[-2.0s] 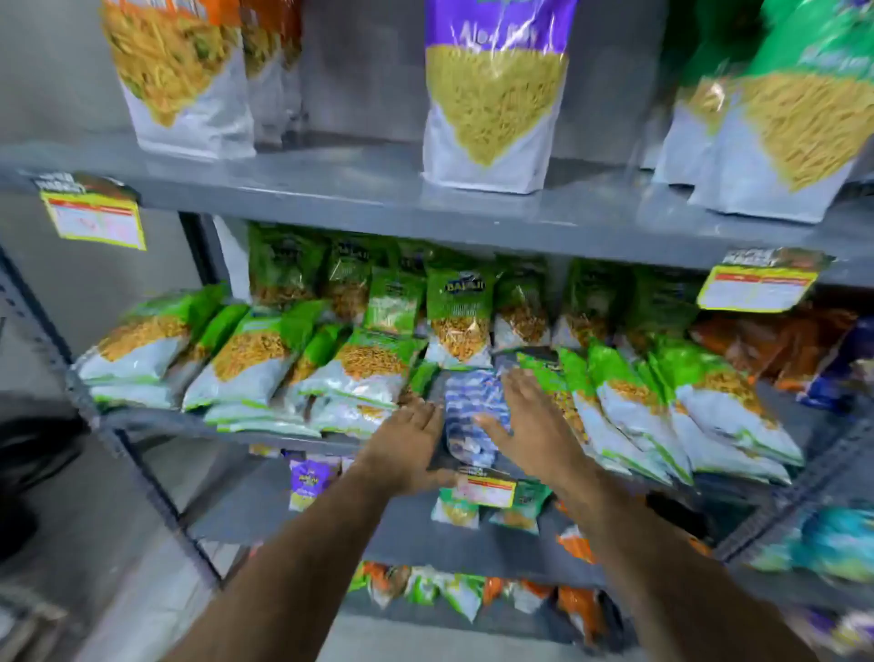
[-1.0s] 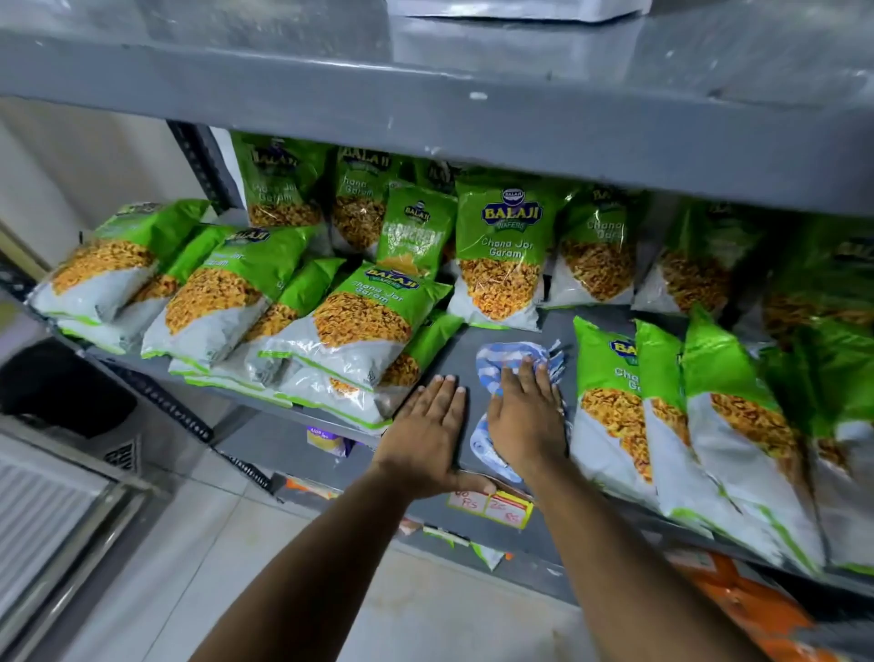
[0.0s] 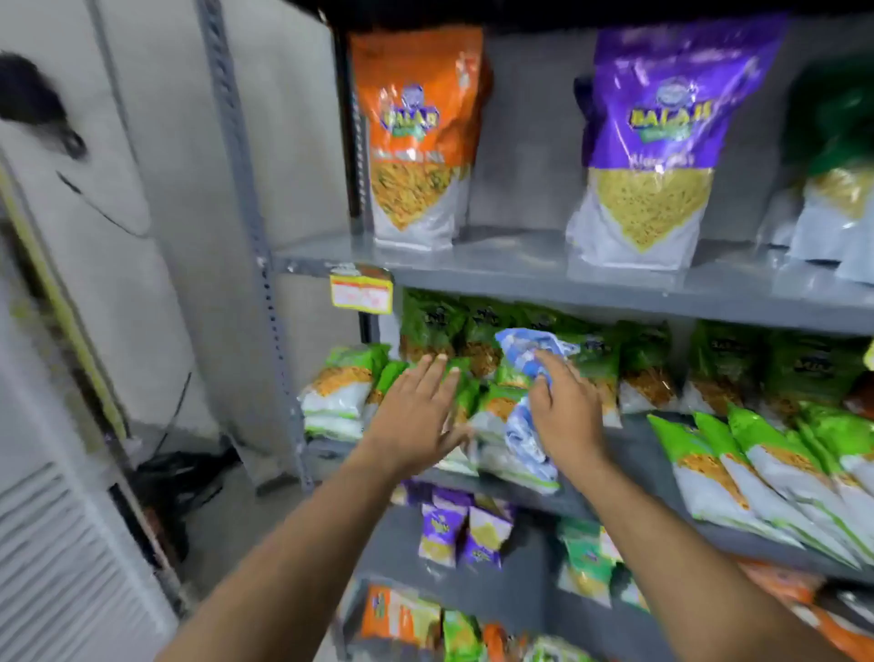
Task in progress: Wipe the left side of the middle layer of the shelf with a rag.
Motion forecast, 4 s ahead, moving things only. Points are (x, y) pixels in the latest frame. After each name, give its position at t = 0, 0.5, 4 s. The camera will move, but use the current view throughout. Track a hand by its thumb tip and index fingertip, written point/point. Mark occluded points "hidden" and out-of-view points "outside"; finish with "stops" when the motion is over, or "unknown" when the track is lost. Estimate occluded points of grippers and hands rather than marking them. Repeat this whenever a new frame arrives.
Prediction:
blue and white checked rag: (527, 396) (385, 202) (346, 251)
left hand: (475, 426)/(449, 381) (309, 195)/(286, 153) (269, 141)/(231, 81)
right hand: (543, 383)/(536, 359) (396, 178)/(392, 155) (312, 230)/(321, 233)

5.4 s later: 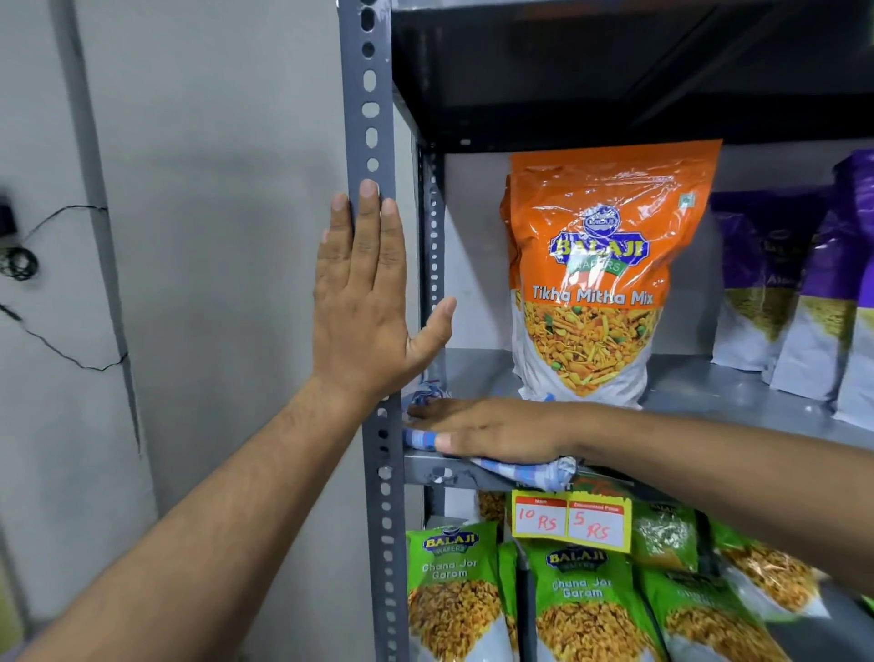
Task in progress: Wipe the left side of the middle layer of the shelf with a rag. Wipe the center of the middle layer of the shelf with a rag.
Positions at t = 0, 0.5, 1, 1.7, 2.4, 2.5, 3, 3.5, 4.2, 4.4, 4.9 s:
blue and white checked rag: (485, 450) (507, 427) (515, 443) (583, 469) (698, 504) (671, 510) (785, 522) (715, 359) (690, 367) (697, 384) (702, 382)
left hand: (447, 283)/(382, 200) (447, 285)/(381, 200) (447, 285)/(382, 202) (528, 487)/(468, 383) (577, 494)/(500, 406) (579, 496)/(500, 402) (621, 485)/(528, 455) (689, 488)/(561, 404) (673, 491)/(563, 392) (677, 491)/(564, 393) (681, 489)/(565, 393)
right hand: (434, 445)/(410, 417) (461, 376)/(451, 384) (474, 432)/(448, 426) (501, 445)/(484, 419) (606, 460)/(585, 416) (588, 467)/(569, 419) (711, 437)/(714, 461) (688, 314)/(673, 317) (653, 352)/(641, 365) (664, 379)/(641, 367) (696, 366)/(680, 371)

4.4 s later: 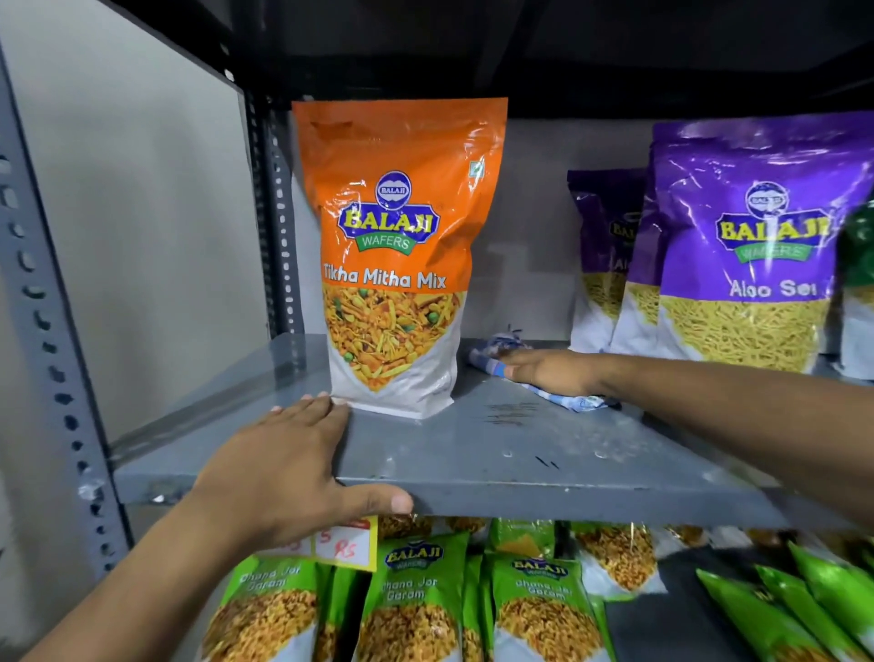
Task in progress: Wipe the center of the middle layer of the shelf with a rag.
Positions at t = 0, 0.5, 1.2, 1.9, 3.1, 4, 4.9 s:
blue and white checked rag: (530, 374) (541, 371) (512, 369) (552, 409) (605, 399) (606, 484) (560, 502)
left hand: (401, 508)/(356, 389) (407, 505)/(357, 388) (407, 502)/(358, 389) (411, 495)/(356, 403) stops
right hand: (493, 369)/(483, 356) (532, 355)/(524, 359) (479, 359)/(470, 372) (544, 393)/(506, 366) (550, 359)/(530, 336) (559, 470)/(524, 470) (522, 492)/(492, 497)

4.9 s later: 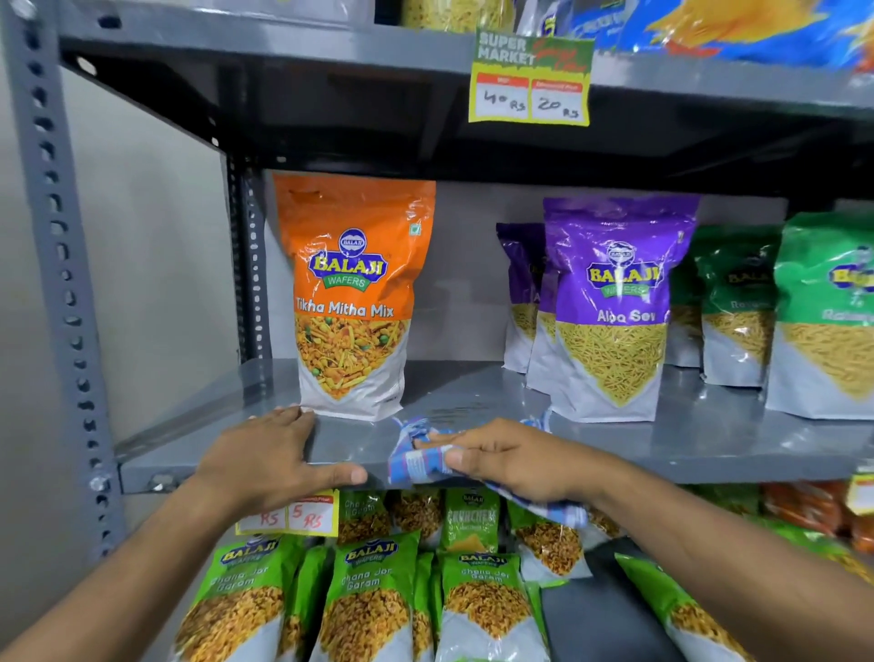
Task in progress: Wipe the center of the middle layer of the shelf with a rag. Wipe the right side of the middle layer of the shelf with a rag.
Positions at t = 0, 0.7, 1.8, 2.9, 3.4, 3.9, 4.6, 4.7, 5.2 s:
blue and white checked rag: (471, 467) (602, 455) (632, 467) (787, 425) (682, 382) (655, 378) (691, 404) (686, 398) (700, 407)
left hand: (361, 474)/(319, 412) (505, 493)/(439, 425) (516, 475)/(446, 434) (680, 462)/(563, 416) (683, 462)/(566, 409) (679, 463)/(566, 400) (685, 461)/(568, 409) (684, 461)/(567, 407) (675, 463)/(565, 410)
right hand: (443, 459)/(425, 469) (528, 435)/(512, 424) (559, 438)/(558, 450) (788, 359)/(768, 391) (668, 355)/(662, 359) (624, 363)/(620, 365) (655, 382)/(670, 397) (654, 371)/(661, 389) (669, 400)/(656, 408)

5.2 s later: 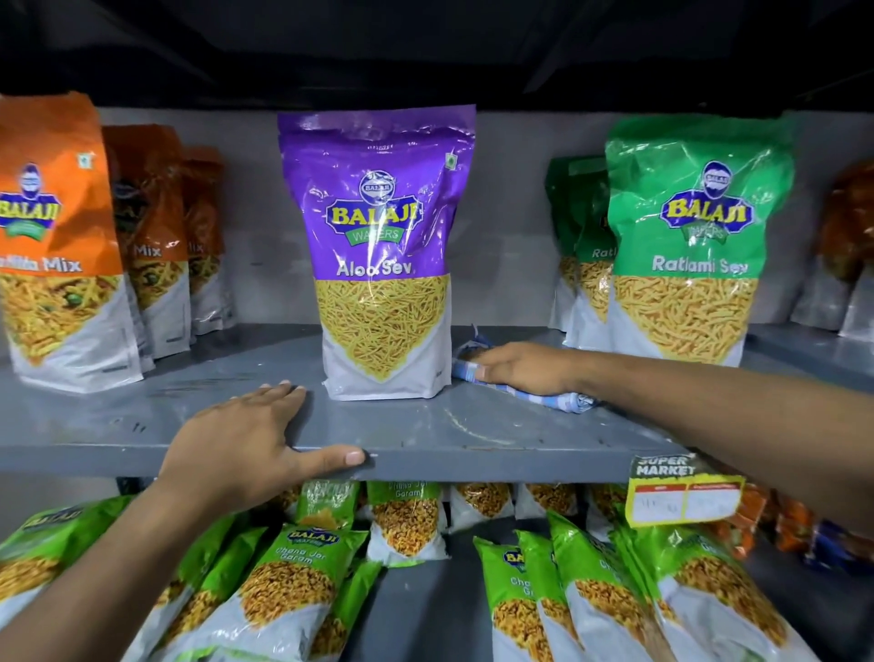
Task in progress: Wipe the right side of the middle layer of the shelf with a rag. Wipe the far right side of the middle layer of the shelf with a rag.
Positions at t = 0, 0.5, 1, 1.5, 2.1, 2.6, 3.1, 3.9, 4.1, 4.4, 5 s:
blue and white checked rag: (519, 382) (543, 395) (536, 438) (546, 416) (543, 461) (508, 456) (450, 507) (628, 478) (680, 491) (726, 503) (804, 501)
left hand: (354, 457)/(312, 384) (357, 458)/(309, 397) (358, 457)/(308, 404) (358, 459)/(311, 401) (355, 458)/(306, 404) (350, 461)/(301, 415) (347, 462)/(297, 426) (504, 459)/(452, 430) (517, 459)/(459, 429) (587, 467)/(512, 423) (655, 484)/(552, 434)
right hand: (477, 374)/(474, 382) (496, 364)/(502, 383) (468, 420)/(451, 399) (502, 352)/(483, 366) (460, 413)/(457, 409) (461, 375)/(445, 397) (380, 429)/(393, 459) (550, 421)/(546, 408) (609, 429)/(601, 421) (677, 396)/(682, 431) (737, 420)/(740, 446)

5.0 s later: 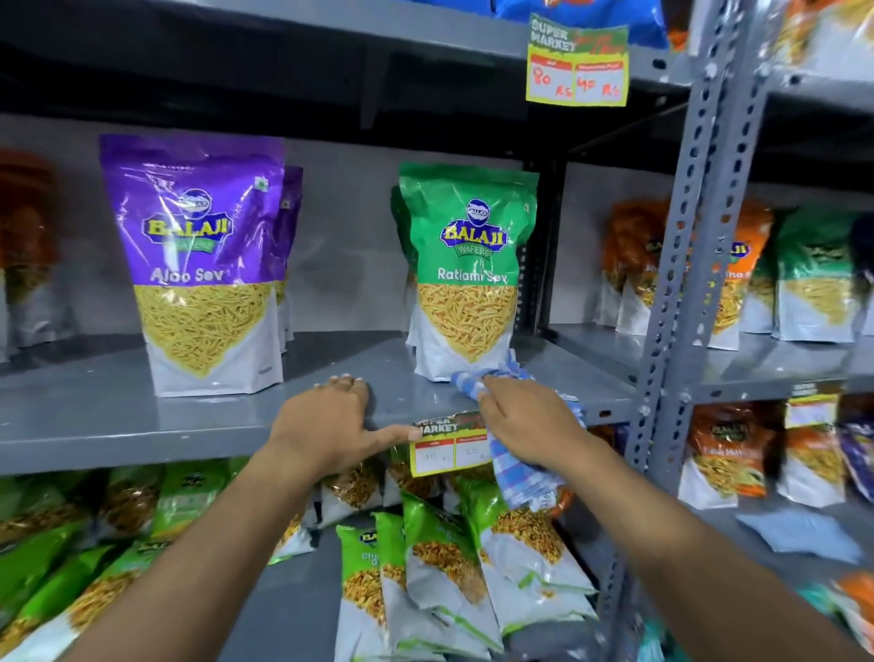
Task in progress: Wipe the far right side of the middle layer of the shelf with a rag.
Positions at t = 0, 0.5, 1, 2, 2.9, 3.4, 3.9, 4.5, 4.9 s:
blue and white checked rag: (522, 440) (524, 431) (530, 427) (586, 354) (544, 346) (542, 357) (561, 362) (571, 374) (569, 376)
left hand: (417, 437)/(360, 411) (474, 421)/(406, 411) (487, 420)/(419, 406) (496, 421)/(417, 398) (490, 423)/(412, 364) (492, 422)/(415, 368) (497, 420)/(417, 380) (497, 422)/(418, 386) (499, 422)/(417, 389)
right hand: (480, 386)/(491, 407) (484, 379)/(481, 389) (486, 381)/(481, 392) (547, 352)/(535, 351) (499, 330)/(496, 330) (498, 339)/(494, 335) (523, 360)/(524, 371) (528, 359)/(516, 368) (537, 364)/(520, 358)

